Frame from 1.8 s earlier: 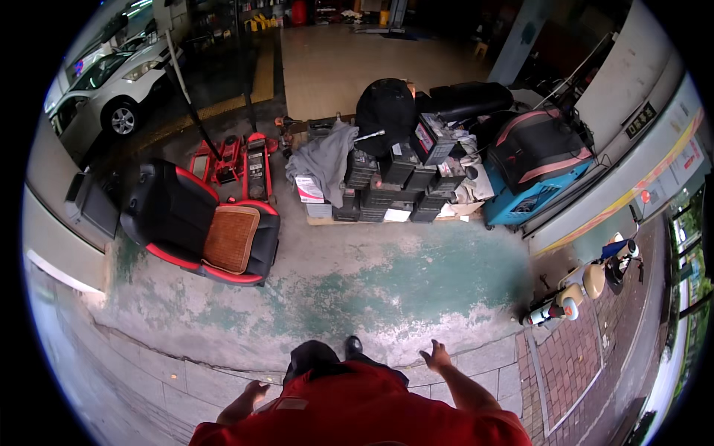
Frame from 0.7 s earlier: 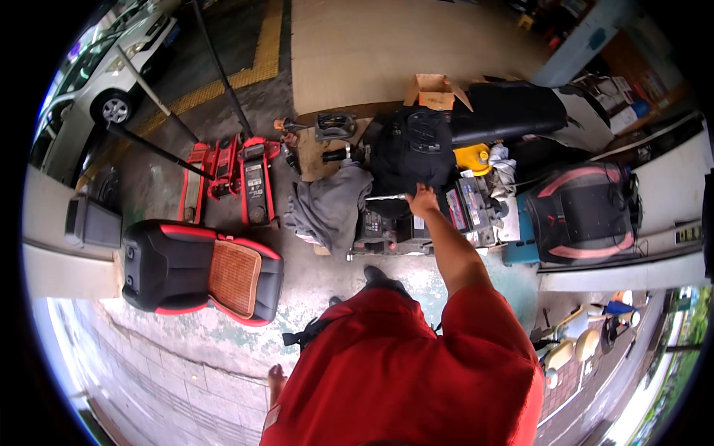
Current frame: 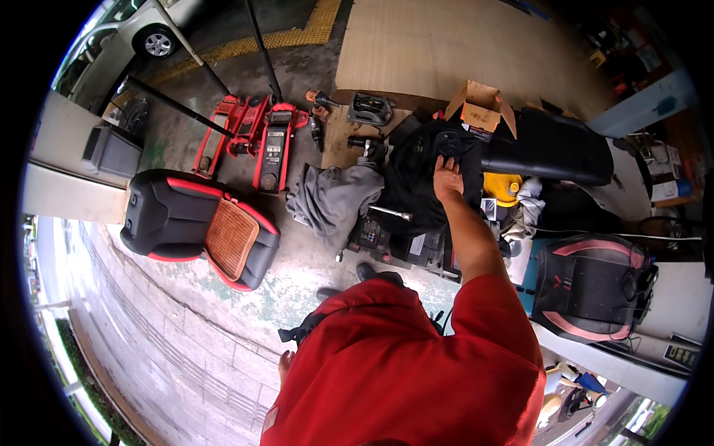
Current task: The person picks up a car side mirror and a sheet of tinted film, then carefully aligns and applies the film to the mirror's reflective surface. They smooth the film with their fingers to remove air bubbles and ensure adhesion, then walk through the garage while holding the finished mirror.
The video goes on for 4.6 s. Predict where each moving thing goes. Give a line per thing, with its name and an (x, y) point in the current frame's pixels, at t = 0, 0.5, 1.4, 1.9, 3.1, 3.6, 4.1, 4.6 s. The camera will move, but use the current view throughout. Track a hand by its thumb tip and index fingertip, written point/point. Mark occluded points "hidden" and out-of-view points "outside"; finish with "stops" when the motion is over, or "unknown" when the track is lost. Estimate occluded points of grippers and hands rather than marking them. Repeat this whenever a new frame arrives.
black-backed car side mirror glass: (451, 148) (414, 181) (295, 277) (292, 290) (299, 298) (303, 296) (305, 297) (311, 296)
left hand: (295, 354)/(291, 353) (287, 308)/(286, 300) (294, 285)/(295, 274) (297, 293)/(296, 282) (312, 292)/(310, 284) (314, 292)/(313, 283) (316, 293)/(315, 287) (318, 295)/(315, 289)
right hand: (442, 170)/(444, 157) (434, 191)/(430, 181) (335, 246)/(326, 233) (373, 186)/(377, 173) (296, 278)/(290, 258) (296, 274)/(294, 256) (295, 278)/(298, 258) (307, 274)/(306, 260)

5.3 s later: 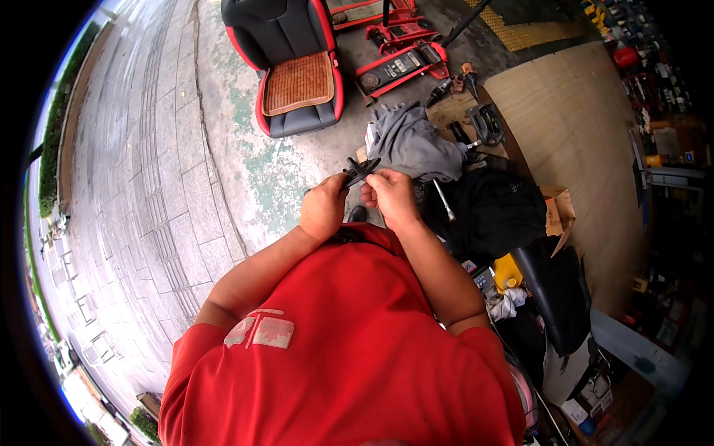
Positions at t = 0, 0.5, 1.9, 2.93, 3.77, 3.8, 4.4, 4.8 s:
clear plastic film: hidden hidden hidden (352, 181) (359, 183) (359, 183) (359, 191) (362, 199)
left hand: (345, 189)/(345, 175) (355, 198)/(358, 190) (347, 184)/(346, 191) (329, 161)/(334, 182) (340, 154)/(346, 163) (340, 155)/(346, 160) (343, 151)/(340, 155) (360, 183)/(357, 155)
right hand: (368, 176)/(365, 182) (364, 177)/(359, 181) (353, 176)/(354, 189) (352, 190)/(353, 198) (363, 197)/(362, 204) (363, 197)/(362, 204) (363, 199)/(363, 208) (369, 208)/(368, 217)

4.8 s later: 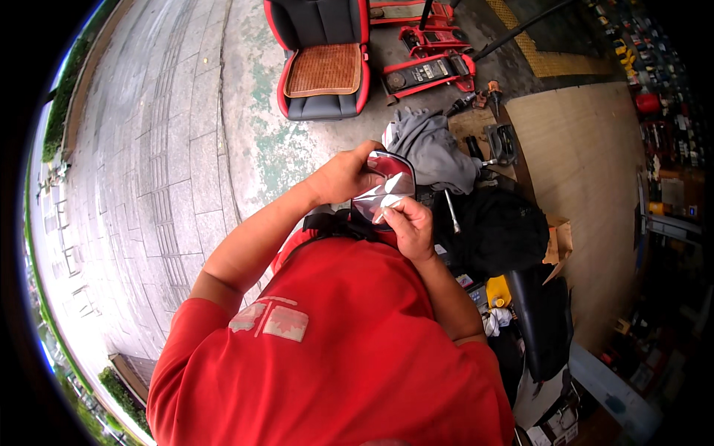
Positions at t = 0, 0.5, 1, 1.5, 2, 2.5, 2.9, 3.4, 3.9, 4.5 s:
black-backed car side mirror glass: (384, 187) (385, 190) (384, 193) (384, 193) (384, 190) (383, 186) (376, 181) (361, 175) (348, 174) (341, 170)
clear plastic film: (383, 198) (387, 209) (386, 219) (388, 223) (391, 225) (394, 227) (395, 225) (395, 221) (393, 218) (395, 214)
left hand: (382, 182)/(384, 154) (387, 183)/(385, 156) (385, 184)/(382, 156) (384, 182)/(380, 155) (381, 177)/(374, 152) (377, 172)/(370, 151) (368, 167)/(356, 151) (349, 165)/(337, 159) (336, 168)/(323, 166) (322, 158)/(312, 159)
right hand: (388, 209)/(385, 217) (391, 228)/(390, 237) (394, 241)/(391, 249) (398, 250)/(397, 258) (400, 257)/(398, 263) (400, 260)/(400, 266) (400, 260)/(401, 265) (400, 258)/(400, 263) stops

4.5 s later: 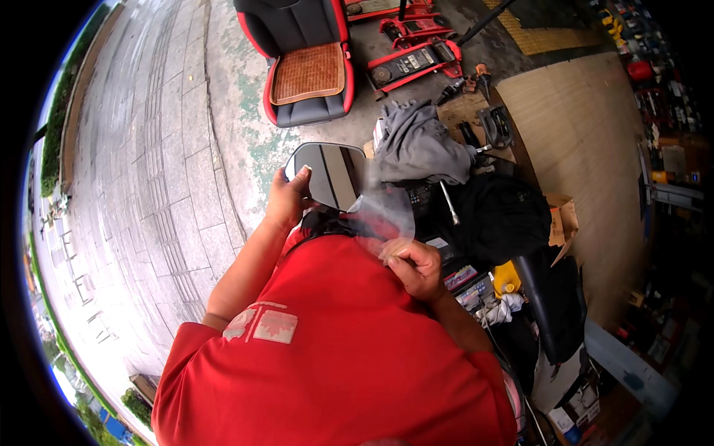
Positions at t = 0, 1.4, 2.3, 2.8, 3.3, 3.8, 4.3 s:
black-backed car side mirror glass: (328, 176) (288, 149) (190, 162) (173, 142) (153, 94) (150, 61) (167, 13)
clear plastic film: (382, 219) (380, 183) (219, 126) (192, 76) (188, 16) (183, 3) outside
left hand: (307, 167)/(299, 168) (260, 153)/(265, 139) (173, 176)/(179, 166) (159, 155)/(163, 151) (139, 107)/(145, 105) (139, 70)/(144, 68) (156, 19)/(159, 19)
right hand: (390, 257)/(393, 262) (395, 199)/(391, 203) (229, 129)/(229, 135) (198, 74)/(198, 79) (191, 16)/(191, 20) (185, 2)/(185, 6) outside

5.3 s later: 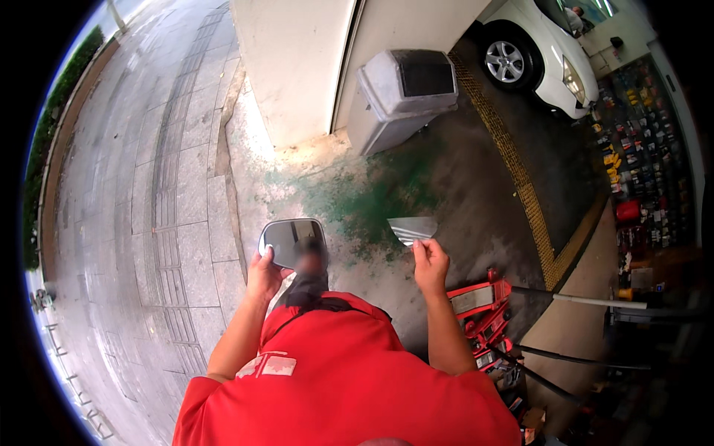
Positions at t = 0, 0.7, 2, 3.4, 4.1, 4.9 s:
black-backed car side mirror glass: (293, 245) (290, 142) (292, 138) (282, 124) (299, 150) (299, 149)
clear plastic film: (413, 230) (429, 77) (403, 74) (292, 106) (311, 145) (309, 131)
left hand: (270, 247)/(274, 238) (264, 146)/(267, 144) (275, 153)/(274, 150) (279, 144)/(268, 142) (268, 160)/(269, 151) (255, 151)/(267, 142)
right hand: (417, 241)/(417, 245) (431, 82)/(434, 86) (410, 66)/(406, 67) (291, 126)/(291, 122) (312, 148)/(284, 134) (296, 116)/(294, 109)

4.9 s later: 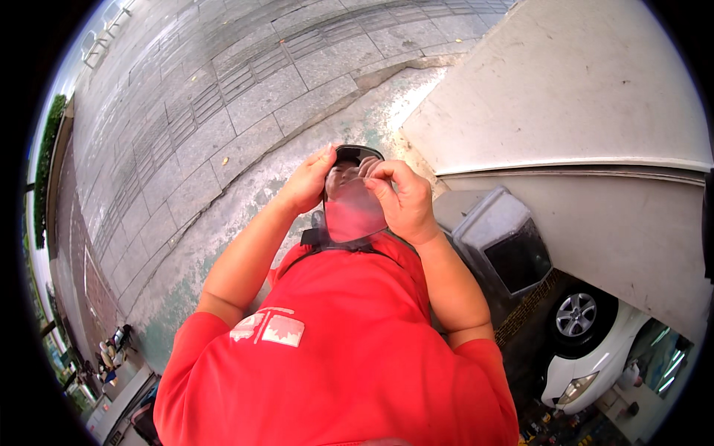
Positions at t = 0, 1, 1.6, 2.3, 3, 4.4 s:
black-backed car side mirror glass: (354, 190) (354, 199) (353, 198) (353, 200) (339, 176) (340, 181)
clear plastic film: (355, 206) (355, 210) (355, 209) (354, 210) (343, 180) (345, 188)
left hand: (331, 146)/(352, 150) (363, 189)/(365, 168) (361, 187)/(361, 169) (358, 189)/(361, 167) (331, 160)/(324, 142) (331, 168)/(325, 153)
right hand: (370, 182)/(374, 178) (362, 167)/(370, 164) (364, 162)/(371, 160) (357, 165)/(364, 161) (375, 181)/(390, 172) (370, 197)/(379, 176)

